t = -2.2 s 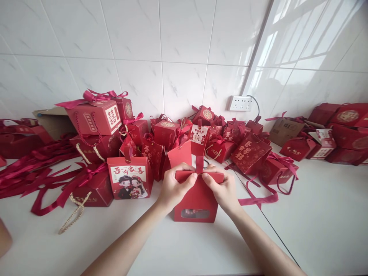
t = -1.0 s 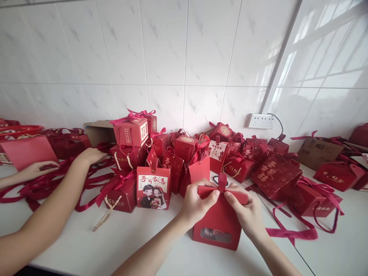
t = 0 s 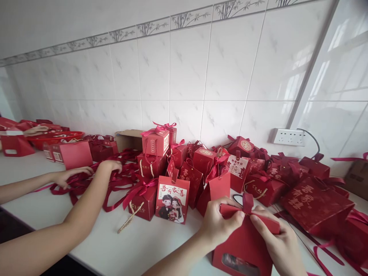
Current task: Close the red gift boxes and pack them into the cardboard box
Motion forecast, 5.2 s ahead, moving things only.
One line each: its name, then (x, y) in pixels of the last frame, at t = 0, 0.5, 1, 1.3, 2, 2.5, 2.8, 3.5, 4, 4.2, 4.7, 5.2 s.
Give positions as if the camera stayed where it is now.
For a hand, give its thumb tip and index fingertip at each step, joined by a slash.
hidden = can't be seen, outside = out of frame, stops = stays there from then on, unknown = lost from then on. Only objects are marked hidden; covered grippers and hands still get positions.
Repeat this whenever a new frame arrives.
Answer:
left hand: (244, 213)/(245, 213) (244, 212)/(245, 213) (244, 212)/(245, 214) (244, 211)/(244, 213) (244, 211)/(242, 213) (240, 208)/(239, 206) (239, 207)/(240, 210) (225, 207)/(228, 201) (225, 206)/(229, 207) (226, 207)/(228, 207) (229, 206)/(229, 209) (228, 207)/(232, 203)
right hand: (248, 217)/(247, 221) (250, 216)/(250, 227) (250, 215)/(248, 224) (250, 215)/(249, 225) (251, 213)/(246, 215) (253, 213)/(245, 214) (253, 213)/(245, 213) (271, 217)/(268, 216) (272, 219)/(268, 219) (272, 220)/(267, 219) (272, 222)/(266, 214) (274, 221)/(267, 219)

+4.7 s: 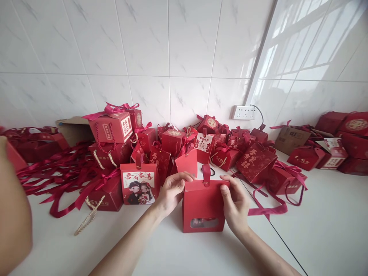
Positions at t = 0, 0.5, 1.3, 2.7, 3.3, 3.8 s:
left hand: (189, 180)/(190, 183) (188, 181)/(194, 177) (200, 188)/(205, 185) (198, 190)/(204, 183) (198, 192)/(204, 184) (198, 193)/(204, 184)
right hand: (225, 184)/(221, 179) (225, 183)/(221, 183) (216, 184)/(217, 184) (216, 185)/(216, 184) (212, 186)/(214, 185) (213, 191)/(214, 189)

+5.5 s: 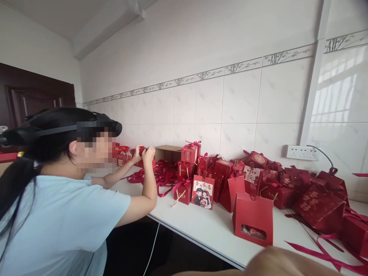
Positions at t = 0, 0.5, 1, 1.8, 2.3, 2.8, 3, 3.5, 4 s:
red gift box with window and strap: (254, 219) (254, 219) (254, 219) (254, 224) (254, 226) (254, 225) (255, 226) stops

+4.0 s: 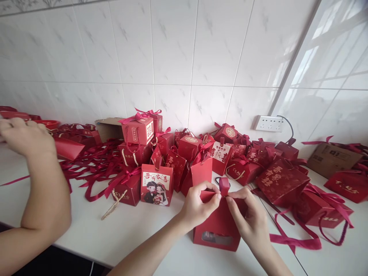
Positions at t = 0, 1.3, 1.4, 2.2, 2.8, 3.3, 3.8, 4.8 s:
red gift box with window and strap: (219, 222) (218, 222) (218, 222) (216, 219) (214, 212) (213, 212) (213, 213) (214, 209)
left hand: (219, 195)/(220, 196) (219, 195)/(220, 196) (219, 195)/(220, 196) (218, 192)/(218, 193) (226, 187)/(223, 184) (224, 188)/(230, 183) (219, 192)/(231, 179) (218, 191)/(217, 170)

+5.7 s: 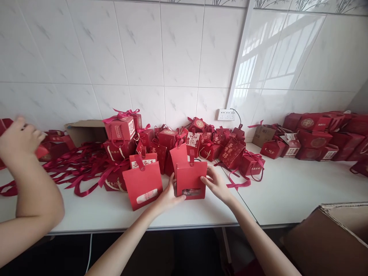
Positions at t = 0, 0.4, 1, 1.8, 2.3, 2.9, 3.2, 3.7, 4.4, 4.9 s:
red gift box with window and strap: (191, 181) (208, 192) (217, 205) (217, 212) (226, 213) (224, 205) (235, 212) (231, 209) (292, 257) outside
left hand: (186, 193)/(177, 170) (197, 209)/(183, 175) (195, 199)/(189, 176) (179, 189)/(192, 183) (174, 190)/(187, 183) (189, 208)/(187, 176) (208, 244)/(195, 182) (196, 214)/(192, 181) (250, 257)/(249, 236) outside/(268, 252)
right hand: (201, 175)/(201, 166) (226, 191)/(223, 184) (240, 211)/(229, 196) (247, 211)/(232, 206) (250, 227)/(247, 208) (252, 220)/(247, 213) (255, 220)/(253, 203) (260, 222)/(256, 209) (346, 252)/(328, 230) outside

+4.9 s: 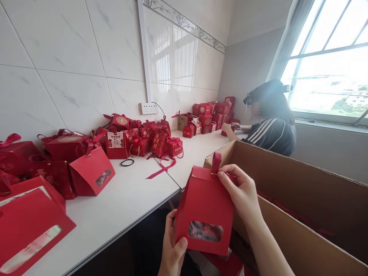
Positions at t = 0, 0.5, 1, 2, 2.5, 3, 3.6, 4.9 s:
red gift box with window and strap: (207, 211) (203, 211) (202, 213) (171, 196) (187, 200) (200, 194) (188, 207) (181, 224)
left hand: (184, 235)/(180, 210) (180, 237)/(178, 209) (178, 240)/(173, 209) (150, 205)/(162, 200) (153, 208)/(161, 195) (185, 226)/(170, 193) (184, 224)/(167, 195) (151, 197)/(163, 201)
right hand: (218, 171)/(219, 176) (215, 172)/(216, 168) (214, 174)/(215, 168) (211, 193)/(197, 179) (210, 193)/(204, 173) (221, 193)/(217, 183) (203, 198)/(193, 195) (196, 206)/(184, 206)

